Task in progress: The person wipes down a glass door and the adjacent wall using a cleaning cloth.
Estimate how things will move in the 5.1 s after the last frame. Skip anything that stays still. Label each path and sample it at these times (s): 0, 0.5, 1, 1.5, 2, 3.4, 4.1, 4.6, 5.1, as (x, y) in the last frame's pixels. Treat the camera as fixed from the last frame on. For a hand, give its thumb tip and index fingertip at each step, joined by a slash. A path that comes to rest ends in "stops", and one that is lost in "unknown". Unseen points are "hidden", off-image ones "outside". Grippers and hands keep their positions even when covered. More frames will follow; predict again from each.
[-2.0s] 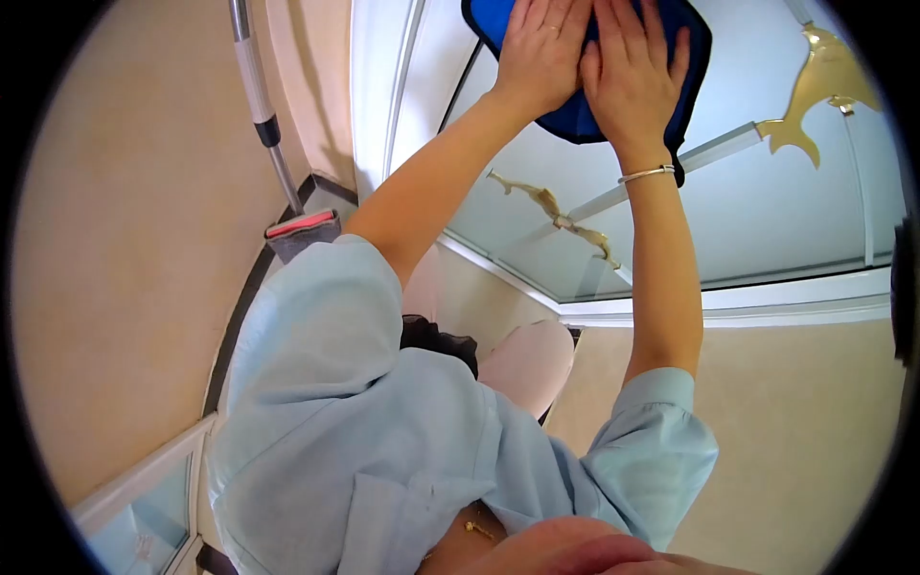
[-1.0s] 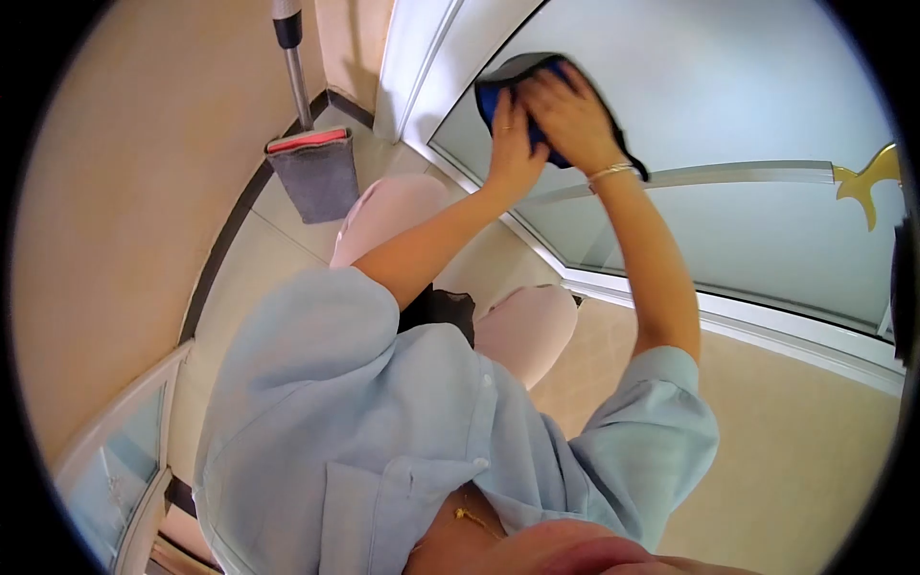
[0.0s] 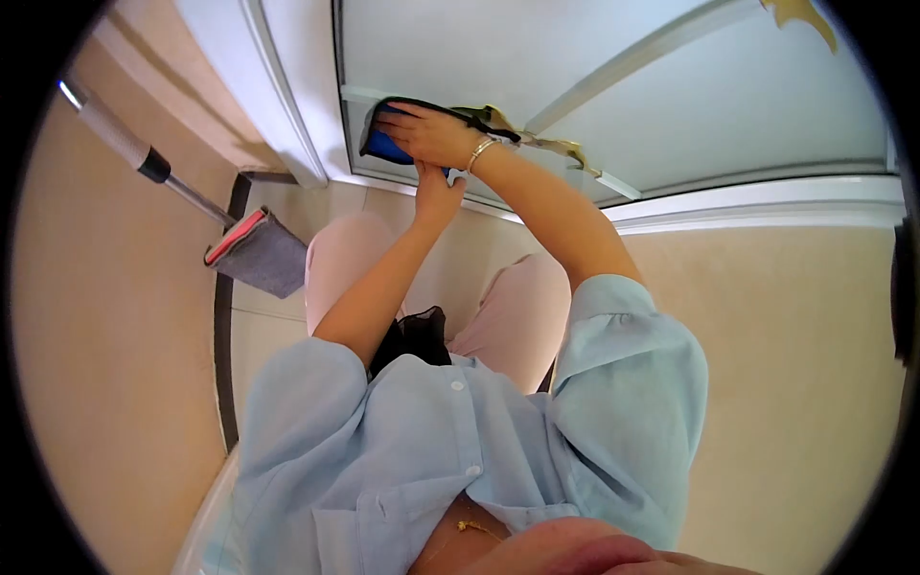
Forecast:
blue and gray cleaning cloth: (414, 134) (653, 116) (688, 152) (723, 174) (639, 206) (514, 170) (472, 143) (382, 99) (406, 123)
left hand: (462, 179)/(435, 145) (639, 153)/(645, 121) (678, 186)/(689, 160) (713, 196)/(728, 178) (625, 215)/(635, 210) (526, 185)/(518, 169) (466, 164)/(470, 143) (403, 114)/(384, 92) (427, 120)/(416, 102)
right hand: (413, 142)/(393, 131) (638, 123)/(643, 107) (664, 143)/(677, 133) (730, 173)/(746, 166) (628, 197)/(638, 196) (519, 169)/(510, 159) (483, 141)/(468, 139) (405, 89)/(386, 100) (432, 103)/(422, 106)

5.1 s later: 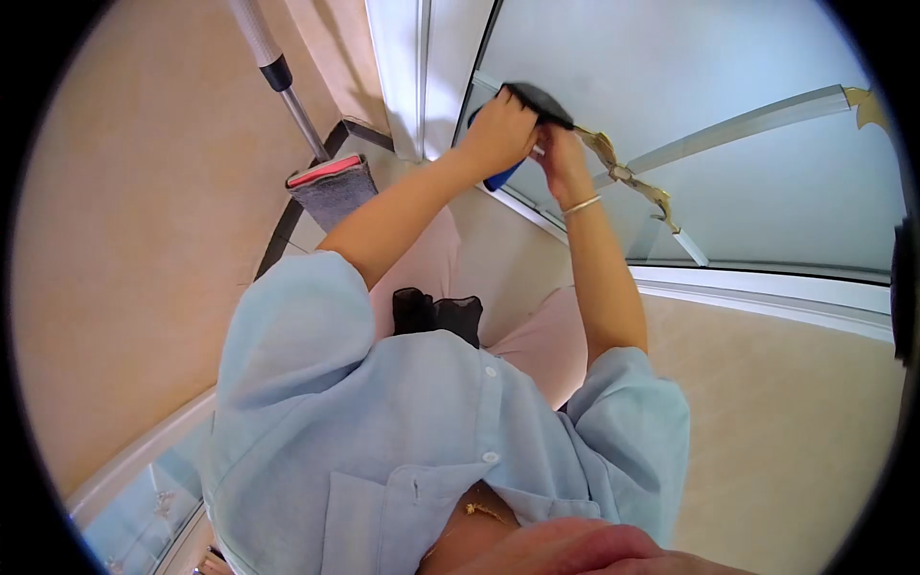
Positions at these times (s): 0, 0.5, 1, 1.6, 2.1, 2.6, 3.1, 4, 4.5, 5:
blue and gray cleaning cloth: (520, 122) (527, 135) (525, 137) (538, 130) (519, 86) (456, 29) (458, 136) (615, 235) (656, 261) (818, 275)
left hand: (541, 125)/(536, 105) (542, 111)/(529, 110) (541, 90)/(537, 103) (549, 87)/(549, 99) (539, 51)/(527, 47) (467, 4)/outside (452, 117)/(442, 110) (625, 235)/(618, 236) (651, 256)/(646, 248) (819, 265)/(827, 229)
right hand: (549, 112)/(538, 112) (551, 113)/(537, 123) (556, 106)/(536, 118) (565, 103)/(544, 114) (542, 63)/(524, 72) (475, 17)/(455, 30) (459, 125)/(457, 132) (621, 233)/(615, 230) (657, 265)/(667, 264) (811, 268)/(840, 285)

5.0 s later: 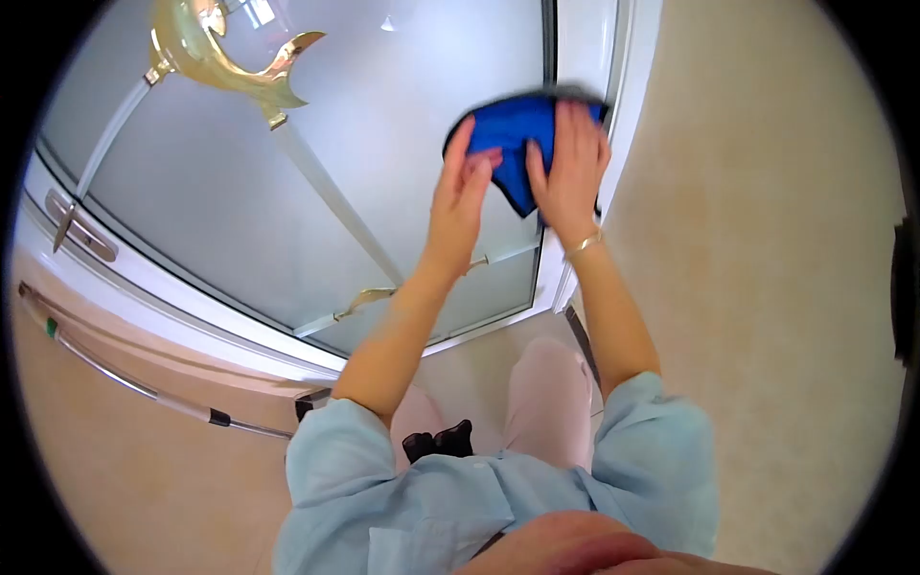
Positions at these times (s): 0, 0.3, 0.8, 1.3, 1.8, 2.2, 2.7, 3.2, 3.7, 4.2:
blue and gray cleaning cloth: (523, 144) (527, 71) (227, 36) (99, 135) (82, 207) (90, 193) (131, 222) (99, 224) (111, 226) (99, 228)
left hand: (484, 158)/(470, 121) (470, 88)/(443, 48) (191, 113)/(161, 83) (143, 189)/(113, 173) (120, 235)/(88, 231) (112, 203)/(71, 212) (172, 245)/(124, 242) (137, 231)/(85, 238) (153, 246)/(103, 250) (138, 249)/(93, 253)
right hand: (528, 144)/(557, 100) (513, 32)/outside (183, 51)/(145, 16) (93, 166)/(56, 175) (80, 190)/(51, 214) (81, 191)/(46, 208) (124, 225)/(92, 232) (79, 206)/(47, 228) (96, 204)/(60, 221) (77, 202)/(51, 233)

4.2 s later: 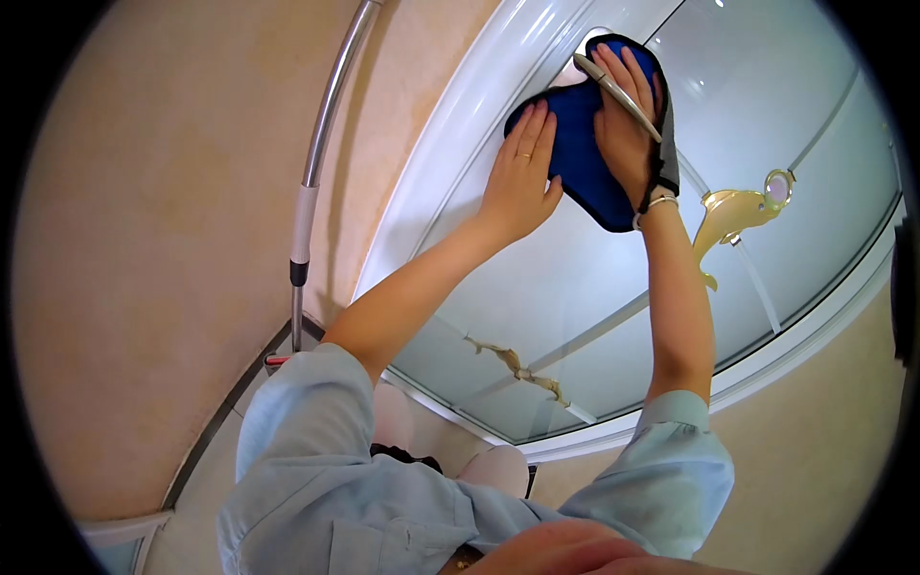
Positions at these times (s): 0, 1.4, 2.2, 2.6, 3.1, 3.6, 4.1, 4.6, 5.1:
blue and gray cleaning cloth: (592, 135) (579, 160) (583, 132) (539, 205) (510, 179) (488, 217) (510, 241) (430, 328) (447, 336)
left hand: (556, 173)/(552, 112) (552, 168)/(550, 112) (561, 173)/(556, 116) (518, 192)/(521, 156) (486, 163)/(500, 132) (472, 219)/(469, 191) (500, 262)/(484, 226) (433, 338)/(409, 319) (445, 360)/(442, 339)
right hand: (608, 95)/(587, 52) (593, 125)/(595, 74) (602, 87)/(598, 40) (549, 171)/(537, 144) (519, 148)/(513, 134) (484, 197)/(482, 169) (505, 216)/(493, 182) (413, 320)/(397, 303) (428, 330)/(416, 312)

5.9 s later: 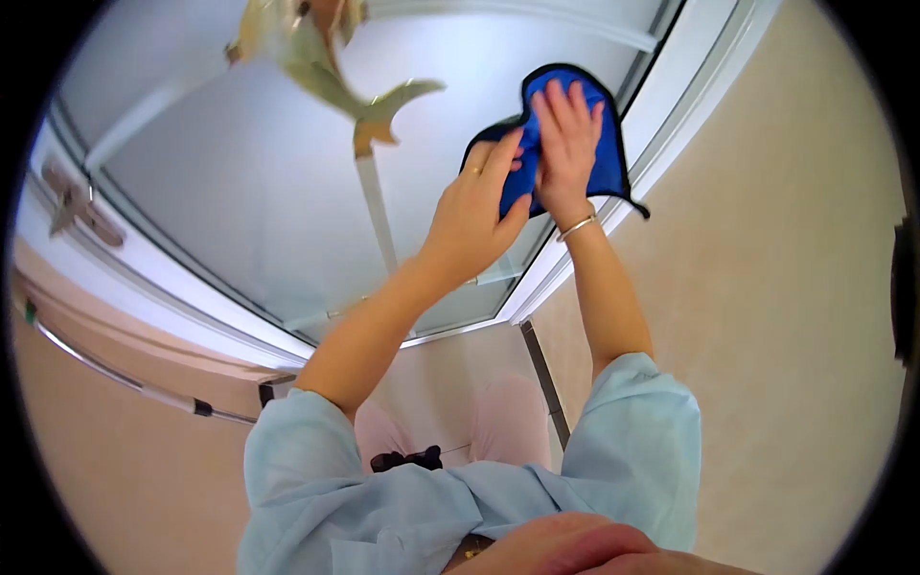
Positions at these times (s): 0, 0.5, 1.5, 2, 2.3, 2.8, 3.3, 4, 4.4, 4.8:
blue and gray cleaning cloth: (546, 147) outside hidden hidden hidden hidden hidden hidden hidden hidden
left hand: (521, 198)/(517, 126) (683, 6)/outside unknown

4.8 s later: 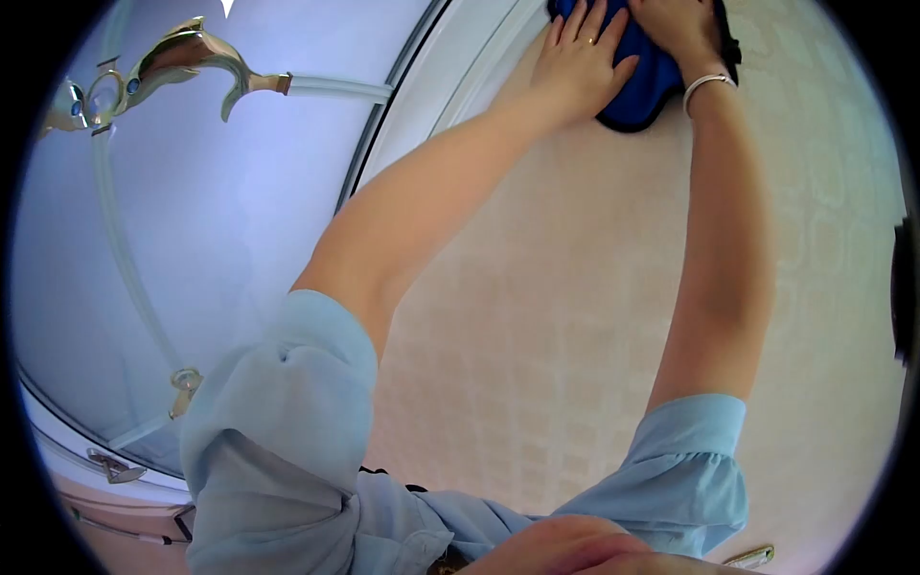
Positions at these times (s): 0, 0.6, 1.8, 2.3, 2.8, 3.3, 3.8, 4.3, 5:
blue and gray cleaning cloth: (640, 50) (543, 161) (589, 339) (683, 359) (767, 375) (636, 384) (587, 397) stops
left hand: (632, 62)/(620, 8) (547, 243)/(534, 178) (521, 413)/(556, 388) unknown
right hand: outside (534, 118)/(530, 70) (580, 332)/(575, 282) unknown

